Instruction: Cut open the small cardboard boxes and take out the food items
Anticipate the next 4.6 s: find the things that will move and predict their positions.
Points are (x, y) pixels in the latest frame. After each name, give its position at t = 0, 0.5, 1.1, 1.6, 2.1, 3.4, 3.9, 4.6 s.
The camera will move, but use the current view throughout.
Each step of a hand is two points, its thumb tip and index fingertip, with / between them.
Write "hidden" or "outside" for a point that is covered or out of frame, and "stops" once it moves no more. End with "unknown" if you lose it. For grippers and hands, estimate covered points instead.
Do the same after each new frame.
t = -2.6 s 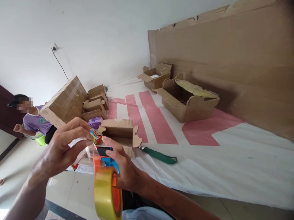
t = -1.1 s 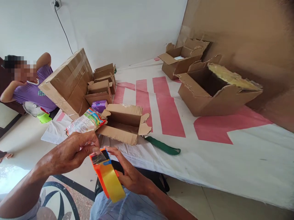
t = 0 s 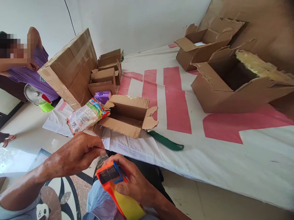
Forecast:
orange and blue tape dispenser with yellow roll: (119, 191) (125, 191) (57, 115) (63, 121) (64, 116) stops
red-edged plastic snack bag: (87, 117) (87, 117) (87, 117) (87, 117) (87, 117) (85, 120) (82, 124) (122, 138)
strip of clear tape: (102, 159) (75, 155) (55, 153) (54, 143) (53, 134) hidden hidden (166, 150)
left hand: (104, 149)/(99, 160) (72, 141)/(71, 151) (45, 155)/(50, 153) unknown
right hand: (113, 189)/(108, 170) (130, 196)/(122, 176) (39, 111)/(45, 108) (53, 120)/(54, 117) unknown

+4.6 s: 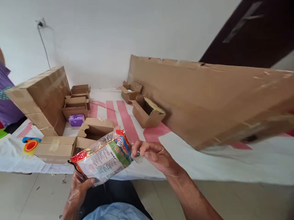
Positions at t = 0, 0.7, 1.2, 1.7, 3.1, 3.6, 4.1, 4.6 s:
red-edged plastic snack bag: (103, 159) (111, 161) (117, 163) (112, 162) (135, 187) (126, 176) (122, 165) (124, 166)
strip of clear tape: (137, 157) (139, 166) (142, 168) (138, 155) (150, 172) (146, 169) hidden hidden
left hand: (95, 178)/(89, 164) (97, 161)/(91, 146) (119, 155)/(115, 155) (113, 149)/(108, 159) (139, 186)/(134, 168) (121, 174)/(128, 160) (117, 159)/(125, 158) (114, 161)/(118, 165)
right hand: (144, 153)/(141, 158) (145, 167)/(142, 171) (150, 172)/(146, 177) (145, 158)/(141, 163) (158, 169)/(155, 176) (155, 168)/(153, 172) (158, 170)/(155, 174) (144, 163)/(142, 167)

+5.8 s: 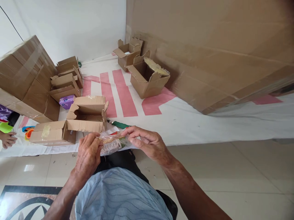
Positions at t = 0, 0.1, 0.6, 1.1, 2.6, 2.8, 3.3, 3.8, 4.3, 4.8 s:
red-edged plastic snack bag: (112, 144) (112, 144) (109, 144) (107, 143) (105, 145) (105, 144) (102, 143) stops
left hand: (99, 143)/(102, 145) (100, 144)/(103, 147) (100, 147)/(99, 140) (98, 146)/(99, 144) (98, 147)/(97, 143) (99, 147)/(97, 143) (97, 143)/(98, 138) (94, 144)/(97, 136) (94, 144)/(98, 136) (96, 144)/(99, 141)
right hand: (129, 138)/(127, 143) (129, 137)/(127, 142) (126, 134)/(123, 139) (123, 131)/(122, 136) (107, 146)/(107, 146) (110, 145)/(109, 145) (103, 140)/(106, 144) (100, 137)/(102, 139) (101, 139)/(103, 141) (103, 140)/(104, 142)

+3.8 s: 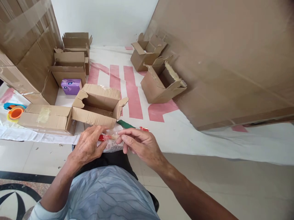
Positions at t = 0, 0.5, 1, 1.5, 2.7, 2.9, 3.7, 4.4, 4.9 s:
red-edged plastic snack bag: (114, 141) (115, 141) (116, 139) (117, 139) (118, 139) (118, 138) (113, 140) (117, 141) (120, 139)
left hand: (103, 139)/(109, 132) (104, 141)/(112, 132) (106, 140)/(111, 138) (106, 138)/(110, 140) (106, 138)/(109, 142) (106, 138)/(109, 141) (107, 139)/(109, 142) (112, 144)/(110, 143) (116, 135)/(109, 138)
right hand: (120, 135)/(117, 136) (122, 138)/(118, 139) (125, 139)/(119, 140) (125, 139)/(119, 139) (125, 137)/(119, 132) (127, 137)/(123, 133) (114, 138)/(111, 135) (119, 132)/(118, 134) (120, 129)/(122, 135)

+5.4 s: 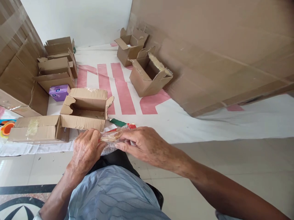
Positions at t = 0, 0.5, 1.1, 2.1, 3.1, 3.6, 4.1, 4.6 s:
red-edged plastic snack bag: (111, 140) (113, 139) (113, 138) (114, 137) (114, 145) (116, 145) (109, 143) (106, 141)
left hand: (104, 139)/(100, 141) (106, 143)/(109, 137) (106, 143)/(111, 133) (106, 140)/(116, 136) (125, 130)/(112, 137) (120, 126)/(109, 136) (111, 123)/(103, 134) (103, 133)/(102, 137)
right hand: (115, 143)/(121, 147) (109, 144)/(114, 153) (109, 144)/(113, 152) (108, 142)/(112, 150) (117, 138)/(119, 148) (115, 132)/(117, 138) (106, 129)/(110, 136) (105, 129)/(105, 125)

